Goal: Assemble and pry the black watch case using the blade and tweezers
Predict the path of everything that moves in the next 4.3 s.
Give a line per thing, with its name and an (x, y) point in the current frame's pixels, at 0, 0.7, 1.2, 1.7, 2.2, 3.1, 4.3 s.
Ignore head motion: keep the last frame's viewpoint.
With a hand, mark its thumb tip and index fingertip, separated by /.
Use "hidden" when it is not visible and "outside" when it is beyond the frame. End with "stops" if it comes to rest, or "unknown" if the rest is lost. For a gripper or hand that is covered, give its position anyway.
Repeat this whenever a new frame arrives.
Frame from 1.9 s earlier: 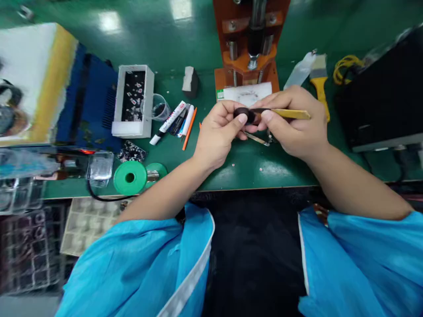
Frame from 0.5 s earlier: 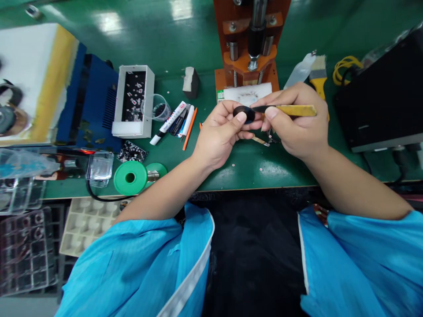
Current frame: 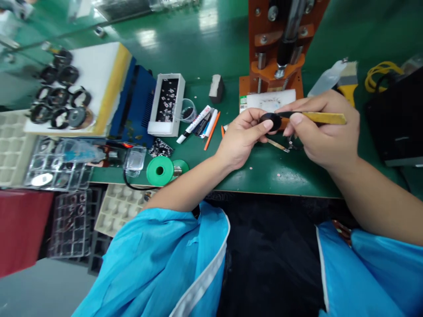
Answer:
yellow-handled blade: (313, 117) (314, 117) (311, 117) (311, 117) (312, 117) (306, 126) (309, 122)
right hand: (290, 116)/(290, 132) (288, 116)/(285, 123) (290, 116)/(288, 129) (290, 116)/(287, 130) (291, 114)/(289, 129) (284, 126)/(283, 133) (290, 122)/(288, 131)

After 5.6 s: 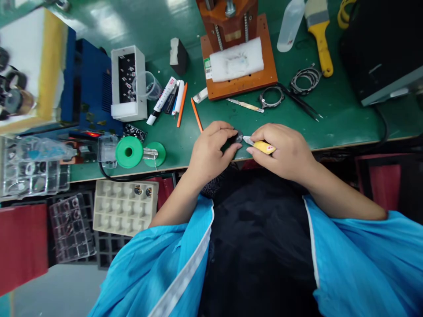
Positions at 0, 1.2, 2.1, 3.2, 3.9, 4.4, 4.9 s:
yellow-handled blade: (260, 145) (257, 153) (257, 154) (255, 152) stops
left hand: (240, 144)/(240, 136) (238, 141)/(238, 138) (238, 140)/(234, 143) (239, 140)/(236, 147) stops
right hand: (252, 149)/(254, 145) (250, 150)/(250, 154) stops

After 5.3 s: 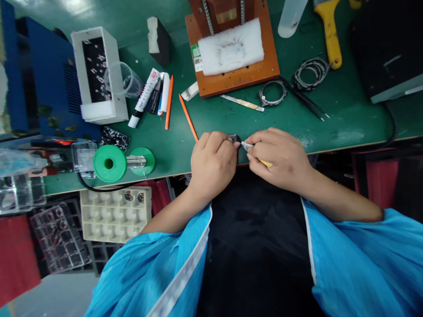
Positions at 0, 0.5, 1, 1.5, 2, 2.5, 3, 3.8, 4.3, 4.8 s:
round black watch case: (235, 139) (236, 139) (235, 139) (235, 139) (235, 140) (227, 129) stops
yellow-handled blade: (257, 155) (258, 153) (259, 145) (260, 149) (255, 139) (250, 128) (252, 128) (251, 128) (250, 127) (246, 124)
left hand: (236, 143)/(234, 151) (237, 143)/(234, 150) (236, 143)/(234, 151) (236, 143)/(234, 151) (241, 146)/(234, 145) (232, 135)/(228, 128) (228, 129)/(228, 132) (226, 131)/(229, 127) stops
right hand: (250, 152)/(251, 160) (250, 150)/(253, 159) (250, 144)/(256, 152) (250, 147)/(258, 155) (248, 140)/(247, 145) (243, 130)/(244, 135) (243, 130)/(244, 136) (242, 130)/(243, 135) (242, 130)/(241, 136) (240, 128)/(240, 133)

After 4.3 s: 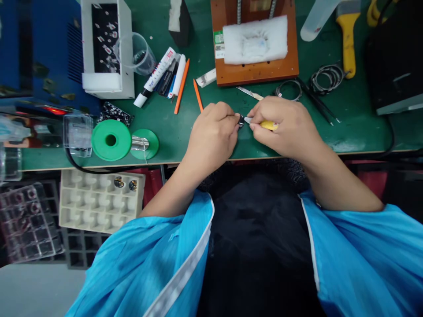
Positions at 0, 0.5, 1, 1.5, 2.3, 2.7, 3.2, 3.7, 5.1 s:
round black watch case: (241, 121) (240, 121) (234, 124) (232, 123) (257, 23) (249, 10) (237, 8) (240, 13) (237, 15)
black tweezers: (319, 102) (319, 102) (319, 102) (319, 102) (350, 22) hidden hidden hidden hidden
left hand: (239, 124)/(241, 122) (238, 125)/(241, 122) (235, 129)/(242, 120) (238, 129)/(232, 117) (286, 15)/(263, 22) outside/(255, 15) outside/(242, 13) outside/(244, 19) outside/(244, 20)
right hand: (254, 125)/(254, 130) (253, 123)/(253, 128) (255, 119)/(253, 120) (263, 122)/(259, 118) (337, 79)/(348, 59) unknown

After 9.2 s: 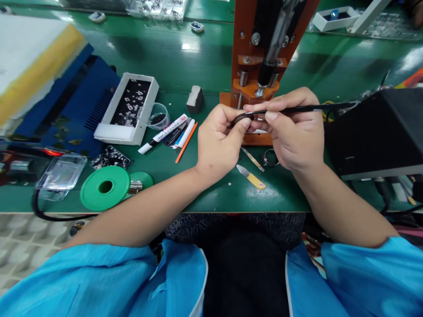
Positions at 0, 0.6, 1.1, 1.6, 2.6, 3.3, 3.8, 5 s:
round black watch case: (243, 118) (242, 118) (242, 118) (243, 116) (241, 116) (234, 112) (231, 112) (239, 115)
black tweezers: (303, 109) (303, 109) (303, 110) (302, 105) (298, 108) (298, 105) (293, 109) (303, 107)
left hand: (259, 117)/(243, 124) (260, 118)/(241, 125) (260, 117)/(240, 124) (260, 116)/(244, 119) (257, 115)/(244, 118) (247, 106)/(236, 111) (248, 104)/(232, 109) (258, 110)/(241, 115)
right hand: (265, 107)/(274, 110) (265, 108)/(274, 110) (263, 110)/(272, 111) (265, 108)/(275, 106) (265, 110)/(270, 108) (266, 108)/(272, 105) (254, 115)/(260, 110) (266, 105)/(268, 106)

